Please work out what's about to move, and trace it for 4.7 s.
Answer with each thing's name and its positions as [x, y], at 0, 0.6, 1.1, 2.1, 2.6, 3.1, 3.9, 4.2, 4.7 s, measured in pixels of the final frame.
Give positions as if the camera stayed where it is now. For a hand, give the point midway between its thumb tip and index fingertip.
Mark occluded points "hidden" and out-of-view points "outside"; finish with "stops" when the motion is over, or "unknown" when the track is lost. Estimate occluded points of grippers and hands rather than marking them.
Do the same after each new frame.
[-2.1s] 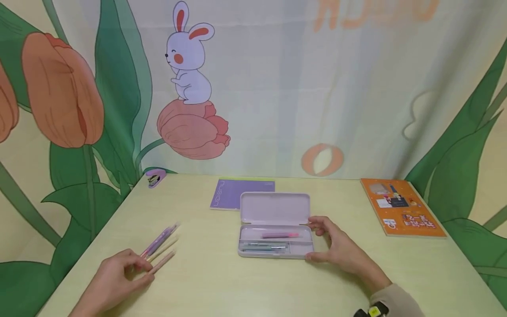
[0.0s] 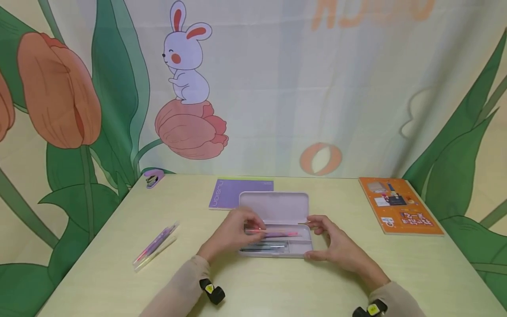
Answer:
pale yellow pen: [156, 254] [156, 254] [156, 254] [156, 254] [156, 254] [155, 256] [158, 257] [160, 256] [173, 243]
left hand: [264, 227] [268, 228] [268, 226] [218, 218] [180, 228] [166, 247] [165, 250] [168, 249] [180, 236]

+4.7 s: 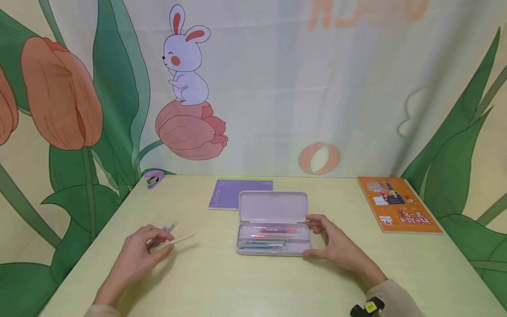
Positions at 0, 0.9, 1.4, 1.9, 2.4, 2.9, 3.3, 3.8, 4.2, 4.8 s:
pale yellow pen: [173, 242] [242, 220] [272, 225] [278, 231] stops
left hand: [180, 236] [244, 217] [270, 220] [276, 221] [271, 215] [254, 205] [229, 202] [196, 216] [181, 224] [174, 232]

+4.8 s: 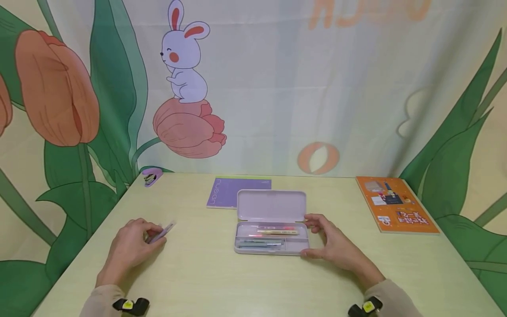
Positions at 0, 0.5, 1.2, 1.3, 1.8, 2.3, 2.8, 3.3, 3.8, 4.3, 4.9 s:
purple pen: [158, 236] [165, 238] [200, 227] [210, 224] [253, 223] [276, 228] [279, 232] stops
left hand: [172, 230] [176, 230] [210, 222] [219, 220] [258, 220] [279, 223] [279, 226] [267, 210] [209, 181] [181, 183] [139, 196]

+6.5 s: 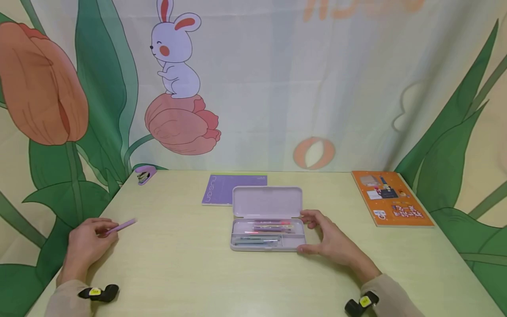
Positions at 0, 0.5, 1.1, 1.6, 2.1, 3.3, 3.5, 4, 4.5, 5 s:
pink-lilac pen: [117, 229] [121, 228] [152, 211] [196, 200] [239, 200] [271, 222] stops
left hand: [128, 225] [133, 223] [163, 206] [202, 197] [242, 199] [272, 212] [261, 209] [238, 210] [236, 217] [237, 222]

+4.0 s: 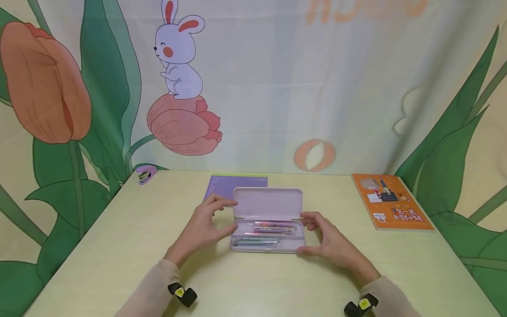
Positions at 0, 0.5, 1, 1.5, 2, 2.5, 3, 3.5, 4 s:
left hand: [239, 211] [236, 218] [238, 223] stops

